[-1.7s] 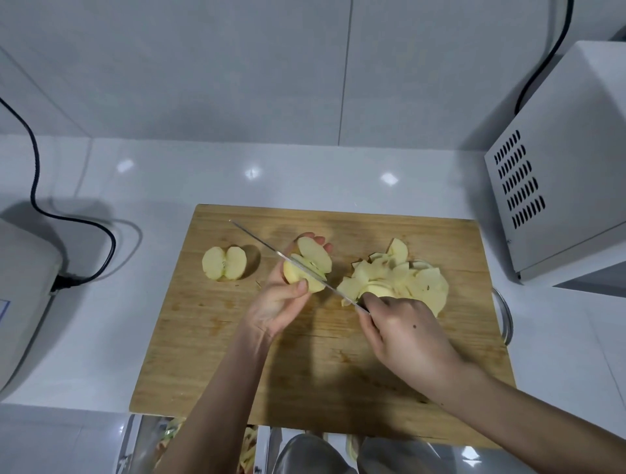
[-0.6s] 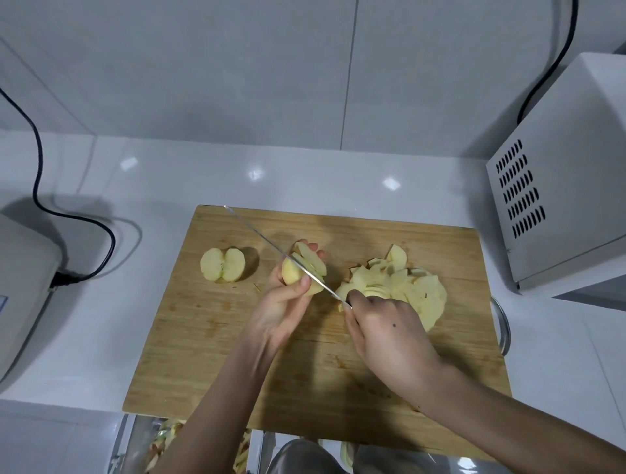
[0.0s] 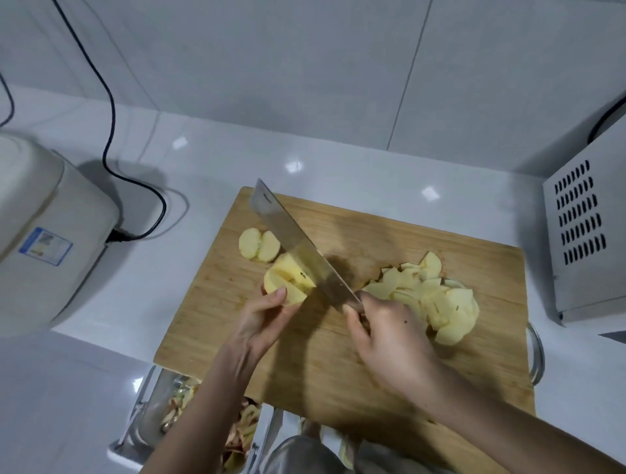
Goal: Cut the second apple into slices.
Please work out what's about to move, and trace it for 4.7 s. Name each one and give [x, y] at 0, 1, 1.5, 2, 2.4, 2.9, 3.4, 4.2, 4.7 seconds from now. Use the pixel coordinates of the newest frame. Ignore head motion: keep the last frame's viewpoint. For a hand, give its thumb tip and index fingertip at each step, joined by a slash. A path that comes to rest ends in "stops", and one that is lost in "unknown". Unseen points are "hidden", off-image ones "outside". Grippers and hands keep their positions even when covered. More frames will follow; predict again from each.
steel cleaver with wooden handle: [315, 264] [194, 415] [214, 377] [289, 294] [353, 294] [360, 299] [352, 298] [350, 294] [343, 293]
peeled apple half: [290, 279] [106, 423] [132, 430] [218, 325] [300, 304] [332, 309] [338, 316] stops
left hand: [290, 294]/[296, 261] [110, 386]/[127, 399] [141, 384]/[160, 433] [240, 319]/[227, 303] [318, 324]/[293, 277] [341, 325]/[327, 286] [337, 321]/[340, 306] [330, 326]/[337, 305] [331, 324]/[338, 303]
right hand: [341, 310]/[348, 325] [222, 429]/[242, 441] [246, 390]/[266, 391] [308, 317]/[314, 333] [368, 323]/[372, 338] [380, 329]/[383, 341] [374, 328]/[373, 331] [372, 325]/[372, 329] [367, 325]/[365, 327]

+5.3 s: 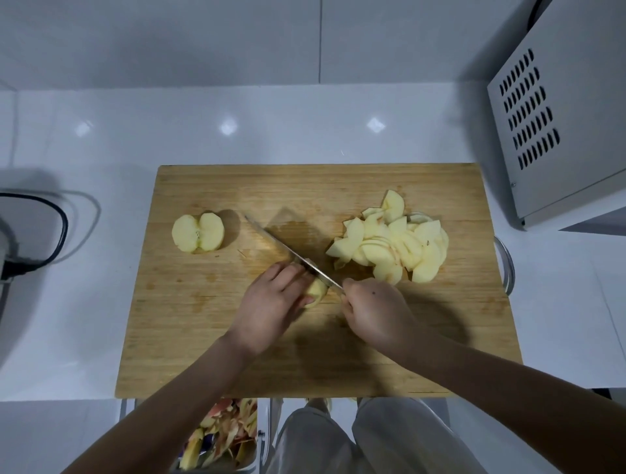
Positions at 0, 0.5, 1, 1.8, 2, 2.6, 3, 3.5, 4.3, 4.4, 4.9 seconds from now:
steel cleaver with wooden handle: [306, 263] [311, 267] [310, 269] [315, 270] [310, 269] [310, 270] [321, 260] [341, 257] [337, 257] [334, 256] [335, 251]
peeled apple half: [312, 288] [312, 288] [311, 290] [311, 290] [311, 291] [310, 290] [307, 286] [330, 276] stops
left hand: [310, 293]/[309, 274] [311, 294]/[309, 275] [311, 294]/[309, 277] [311, 294]/[307, 277] [310, 296]/[307, 277] [307, 297]/[305, 278] [302, 298]/[304, 276] [325, 283]/[327, 264] stops
right hand: [339, 290]/[338, 289] [348, 293]/[344, 286] [347, 294]/[342, 288] [351, 295]/[353, 301] [345, 296]/[344, 296] [350, 294]/[347, 296] [349, 287]/[349, 291] [376, 283]/[387, 294] [373, 283]/[375, 293] [372, 283]/[372, 291] [364, 277]/[368, 287]

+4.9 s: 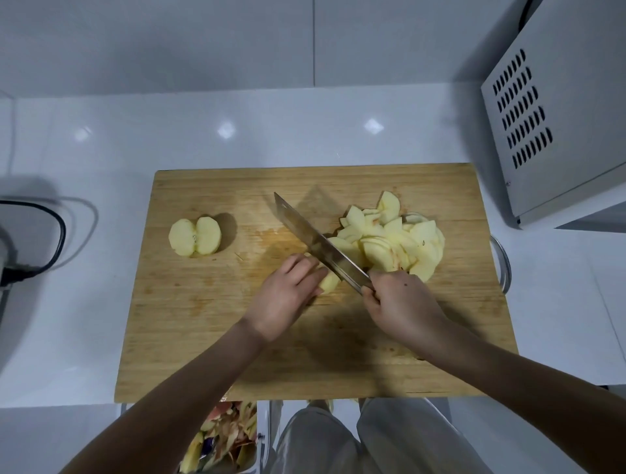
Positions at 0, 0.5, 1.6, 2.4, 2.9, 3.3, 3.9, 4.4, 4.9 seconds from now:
steel cleaver with wooden handle: [331, 254] [328, 260] [322, 255] [324, 259] [326, 256] [324, 259] [315, 256] [322, 261] [320, 256]
left hand: [319, 285]/[322, 268] [321, 286]/[324, 268] [318, 287]/[321, 269] [319, 285]/[321, 269] [319, 285]/[317, 269] [319, 284]/[317, 270] [313, 272]/[308, 269] [315, 276]/[309, 268] [317, 276]/[305, 270]
right hand: [360, 279]/[364, 289] [365, 286]/[372, 297] [347, 284]/[354, 293] [358, 285]/[361, 294] [357, 284]/[362, 296] [357, 286]/[362, 294] [341, 281]/[347, 293] [353, 288]/[359, 296] [345, 283]/[353, 296]

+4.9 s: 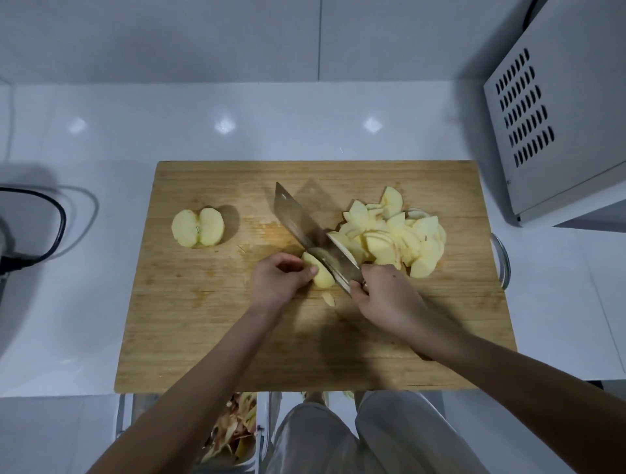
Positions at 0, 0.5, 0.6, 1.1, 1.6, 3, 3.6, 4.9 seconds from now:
steel cleaver with wooden handle: [325, 247] [321, 253] [317, 252] [322, 250] [322, 253] [317, 249] [311, 245] [316, 249]
left hand: [320, 268]/[308, 262] [319, 267]/[307, 263] [318, 267]/[307, 263] [316, 268]/[306, 269] [316, 268]/[309, 270] [314, 269]/[308, 270] stops
right hand: [349, 275]/[356, 287] [351, 281]/[353, 287] [343, 283]/[345, 287] [352, 278]/[356, 284] [347, 283]/[350, 290] [346, 280]/[352, 292] [337, 277]/[341, 289] [341, 281]/[348, 295]

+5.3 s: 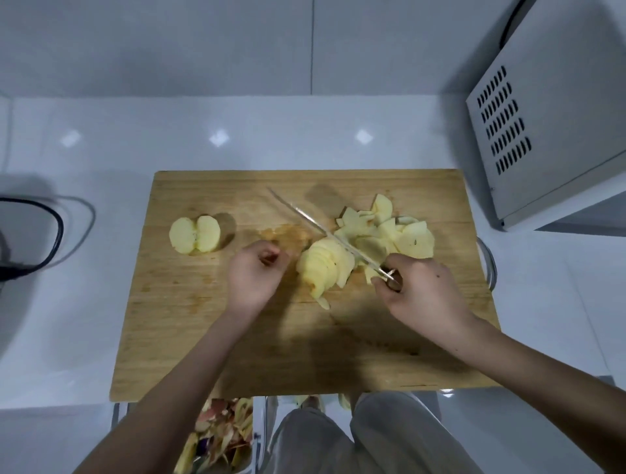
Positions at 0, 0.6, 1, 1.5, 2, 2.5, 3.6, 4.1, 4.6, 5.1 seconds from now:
steel cleaver with wooden handle: [342, 243] [369, 253] [437, 233] [414, 215] [385, 215] [337, 216] [285, 230] [287, 218] [286, 207] [290, 212]
peeled apple half: [323, 266] [323, 266] [336, 265] [329, 263] [374, 250] hidden hidden hidden hidden hidden
peeled apple half: [195, 235] [195, 235] [195, 235] [195, 235] [195, 235] [199, 233] [249, 262] [250, 251] [248, 242] [253, 246]
left hand: [288, 250]/[285, 255] [403, 252]/[402, 225] [319, 224]/[317, 207] [309, 271]/[304, 227] [364, 269]/[356, 213] [197, 223]/[169, 210] [252, 248]/[255, 246] [251, 234]/[257, 235] [256, 223]/[259, 223] [263, 228]/[265, 229]
right hand: [375, 277]/[383, 279] [408, 312]/[420, 267] [473, 286]/[497, 262] [433, 251]/[460, 235] [407, 251]/[430, 233] [368, 245]/[367, 246] [305, 257]/[306, 275] [306, 253]/[304, 269] [307, 247]/[305, 262] [311, 244]/[311, 265]

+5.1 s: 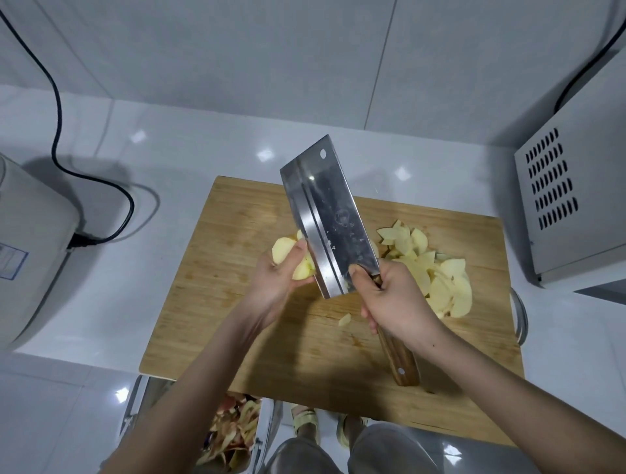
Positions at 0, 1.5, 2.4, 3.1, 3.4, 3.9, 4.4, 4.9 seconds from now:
steel cleaver with wooden handle: [335, 231] [299, 275] [292, 267] [290, 261] [312, 244] [329, 250] [326, 256] [311, 271]
peeled apple half: [294, 256] [294, 260] [291, 258] [284, 259] [269, 269] [270, 275] [274, 279] [262, 296]
left hand: [306, 241]/[307, 243] [303, 268]/[308, 240] [306, 257]/[304, 239] [301, 256]/[297, 243] [275, 256]/[285, 249] [289, 263]/[286, 253] [298, 262]/[296, 255] [292, 281]/[285, 269]
right hand: [349, 262]/[347, 281] [358, 317]/[365, 314] [347, 316]/[355, 320] [338, 317]/[349, 325] [339, 289]/[349, 314] [342, 279]/[343, 300] [339, 289]/[338, 308] [327, 296]/[333, 318]

